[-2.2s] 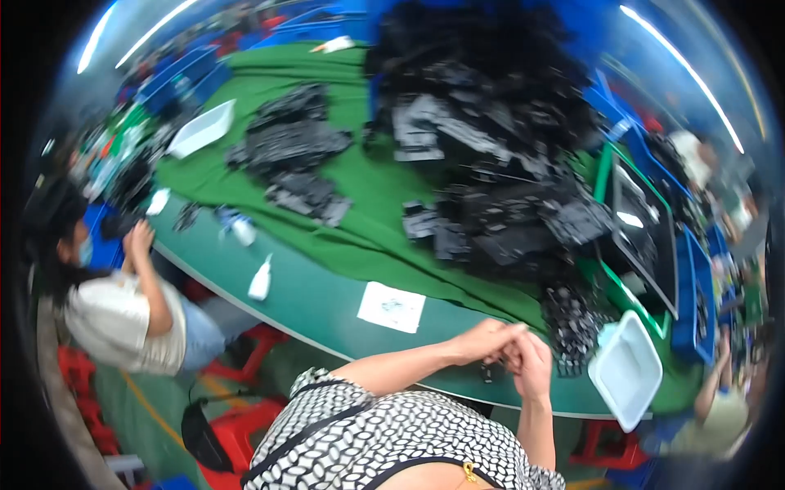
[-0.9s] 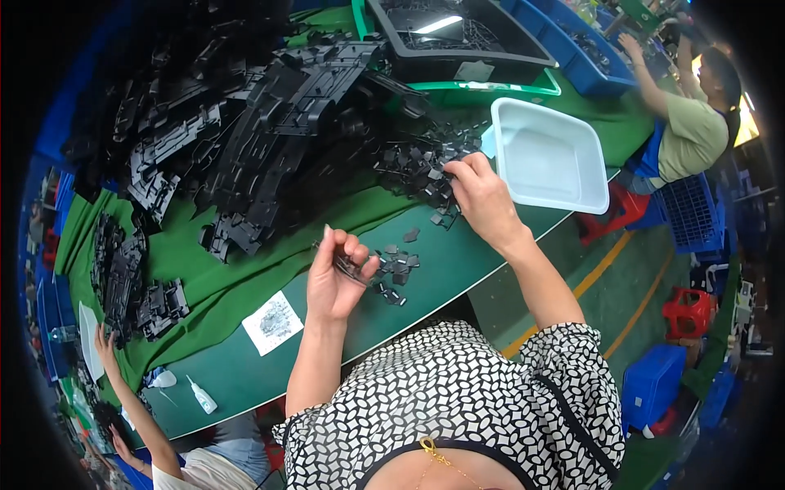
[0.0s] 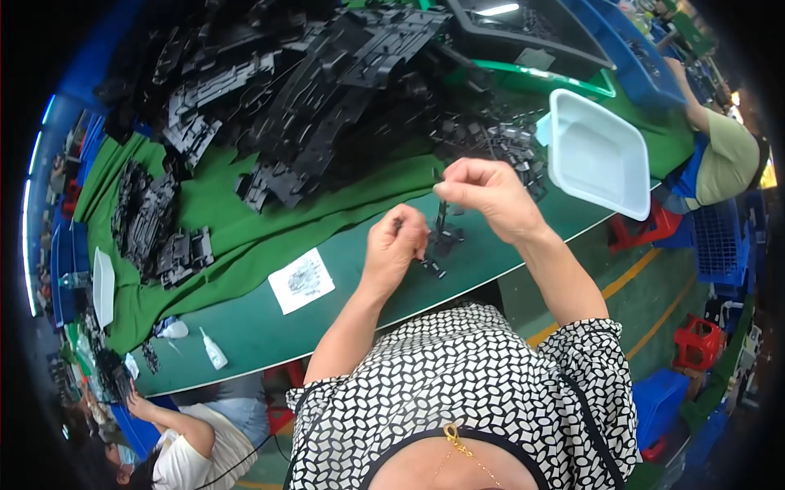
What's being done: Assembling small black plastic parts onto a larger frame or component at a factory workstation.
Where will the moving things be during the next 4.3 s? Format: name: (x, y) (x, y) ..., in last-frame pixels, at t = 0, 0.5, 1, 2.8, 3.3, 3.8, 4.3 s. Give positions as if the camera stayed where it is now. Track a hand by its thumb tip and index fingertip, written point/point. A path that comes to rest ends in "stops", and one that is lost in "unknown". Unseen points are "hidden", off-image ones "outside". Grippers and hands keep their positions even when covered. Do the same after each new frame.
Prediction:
bunch of thin black plastic runners: (397, 227) (384, 223) (395, 230) (385, 233) (384, 233) (389, 228) (381, 233)
black sprue with square tabs: (442, 211) (417, 225) (416, 209) (414, 220) (407, 214) (419, 229) hidden
left hand: (417, 215)/(420, 231) (398, 205)/(411, 224) (414, 219)/(419, 242) (406, 218)/(415, 243) (405, 216)/(397, 250) (404, 211)/(406, 244) (354, 192)/(372, 212)
right hand: (444, 187)/(448, 190) (431, 200)/(430, 227) (427, 209)/(427, 237) (423, 210)/(433, 241) (451, 198)/(449, 224) (432, 210)/(431, 239) (448, 192)/(445, 186)

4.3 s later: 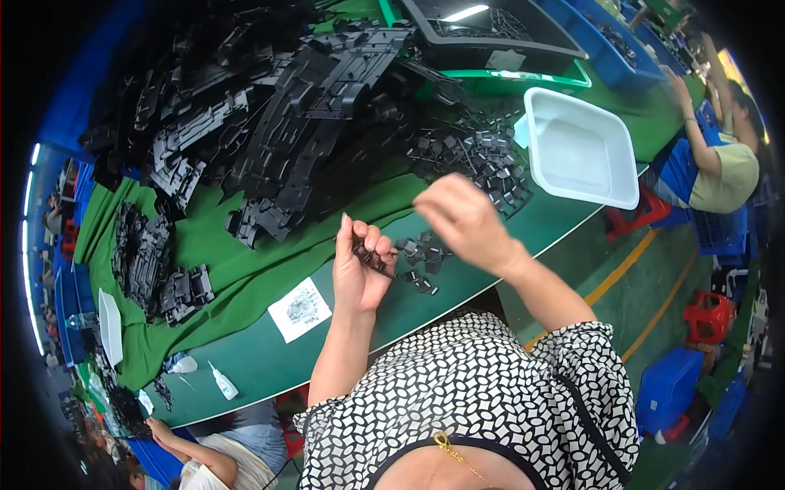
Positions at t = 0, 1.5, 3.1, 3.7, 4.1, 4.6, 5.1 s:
bunch of thin black plastic runners: (370, 257) (379, 278) (371, 252) (374, 251) (360, 247) (378, 253) (364, 256)
black sprue with square tabs: hidden (383, 257) (403, 259) (408, 262) (399, 256) (408, 254) hidden
left hand: (341, 219)/(359, 237) (374, 239)/(380, 270) (349, 224)/(381, 244) (384, 233)/(387, 263) (372, 227)/(385, 256) (401, 243)/(399, 265) (353, 225)/(369, 239)
right hand: (432, 210)/(429, 204) (431, 219)/(444, 244) (404, 242)/(403, 264) (422, 226)/(427, 249) (410, 237)/(410, 262) (416, 240)/(424, 268) (410, 240)/(405, 235)

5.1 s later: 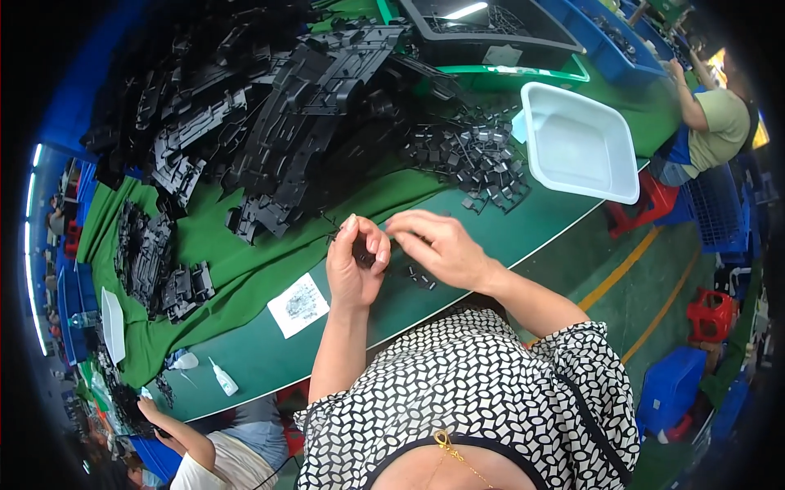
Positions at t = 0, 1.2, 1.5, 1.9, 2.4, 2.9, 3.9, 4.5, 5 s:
bunch of thin black plastic runners: (361, 250) (376, 245) (371, 246) (361, 244) (367, 245) (368, 245) (354, 254) (361, 248) (361, 253)
black sprue with square tabs: hidden (394, 226) (395, 238) (391, 256) (390, 238) (390, 243) (382, 264) (393, 246) hidden
left hand: (349, 219)/(365, 233) (389, 229)/(399, 249) (388, 231)/(398, 255) (376, 231)/(382, 263) (383, 228)/(391, 258) (389, 232)/(389, 266) (327, 218)/(355, 245) (379, 230)/(386, 259) (352, 223)/(370, 232)
right hand: (407, 234)/(402, 230) (404, 222)/(409, 246) (406, 228)/(405, 254) (418, 209)/(421, 233) (407, 228)/(411, 253) (410, 214)/(412, 245) (389, 247)/(392, 277) (406, 227)/(412, 257) (415, 226)/(409, 220)

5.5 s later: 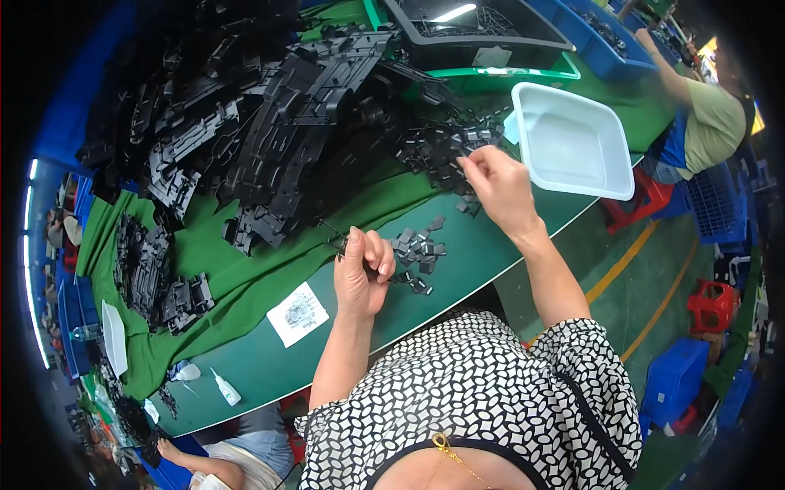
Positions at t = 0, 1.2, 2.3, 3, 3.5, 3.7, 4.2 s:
bunch of thin black plastic runners: (364, 262) (361, 252) (356, 261) (373, 247) (361, 246) (342, 246) (372, 245)
black sprue with square tabs: (464, 171) (393, 265) (374, 286) (395, 252) (386, 267) (379, 256) (398, 243)
left hand: (352, 230)/(370, 256) (371, 244)/(378, 273) (366, 233)/(367, 266) (381, 233)/(394, 261) (378, 234)/(377, 263) (359, 228)/(363, 260) (387, 233)/(394, 259)
right hand: (465, 163)/(476, 167) (411, 223)/(413, 248) (425, 214)/(434, 241) (404, 233)/(409, 260) (421, 226)/(425, 249) (424, 223)/(423, 243) (405, 236)/(409, 258)

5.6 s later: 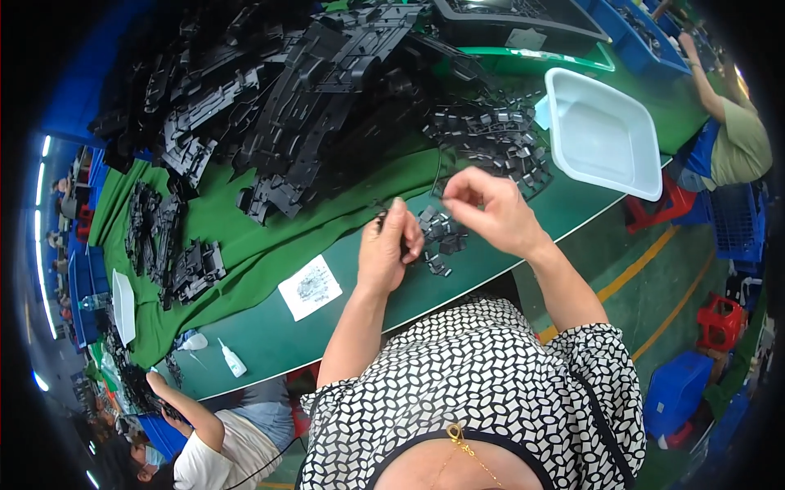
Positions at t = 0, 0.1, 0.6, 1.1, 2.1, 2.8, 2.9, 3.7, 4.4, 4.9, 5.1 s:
bunch of thin black plastic runners: (384, 218) (392, 221) (393, 226) (395, 230) (369, 221) (385, 223) (384, 244) (377, 229) (379, 229) (388, 218) (384, 220)
black sprue with square tabs: (443, 181) (427, 205) (414, 210) (416, 217) (379, 199) (411, 223) (394, 210) hidden hidden hidden hidden
black sprue with square tabs: hidden hidden (468, 186) (468, 186) (468, 186) (468, 186) (468, 186) (468, 186) (459, 190) (437, 209) (420, 218)
left hand: (392, 200)/(407, 234) (399, 203)/(411, 237) (413, 217)/(417, 236) (419, 225)/(424, 253) (388, 214)/(391, 248) (389, 215)/(399, 248) (383, 215)/(392, 247) (383, 211)/(387, 247) (373, 199)/(386, 226) (405, 205)/(415, 231) (406, 205)/(415, 229)
right hand: (455, 206)/(455, 199) (446, 225)/(442, 218) (427, 226)/(436, 247) (432, 216)/(438, 248) (459, 184)/(472, 214) (439, 194)/(441, 226) (446, 188)/(448, 220) (448, 194)/(458, 222) (478, 178)/(477, 172) (449, 206)/(455, 201) (439, 224)/(443, 220)

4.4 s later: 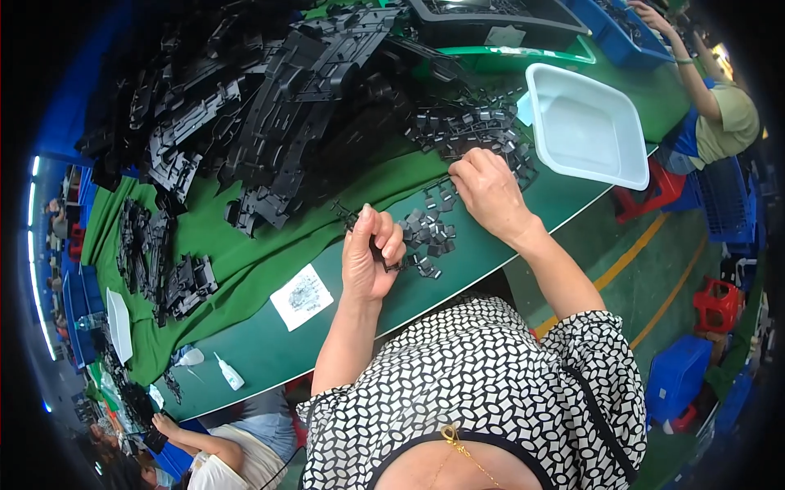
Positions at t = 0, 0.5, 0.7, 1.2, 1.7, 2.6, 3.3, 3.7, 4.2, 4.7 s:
bunch of thin black plastic runners: (365, 236) (374, 225) (370, 226) (371, 235) (374, 233) (354, 247) (336, 238) (361, 230) (360, 235) (344, 229)
black sprue with square tabs: (444, 192) (422, 213) (406, 222) (407, 247) (413, 247) (357, 272) (376, 244) (405, 228) (395, 249) (386, 238)
left hand: (358, 207)/(372, 233) (390, 210)/(402, 236) (391, 211)/(401, 234) (389, 230)/(394, 254) (394, 229)/(393, 258) (358, 217)/(364, 251) (350, 215)/(364, 238) (375, 216)/(391, 236) (381, 223)/(389, 244) (361, 209)/(371, 241)
right hand: (462, 179)/(461, 173) (434, 209)/(440, 203) (425, 228)/(428, 224) (414, 222)/(414, 242) (424, 218)/(428, 245) (437, 189)/(440, 216) (392, 238)/(394, 255) (414, 210)/(412, 233) (402, 223)/(394, 245) (426, 197)/(426, 226)

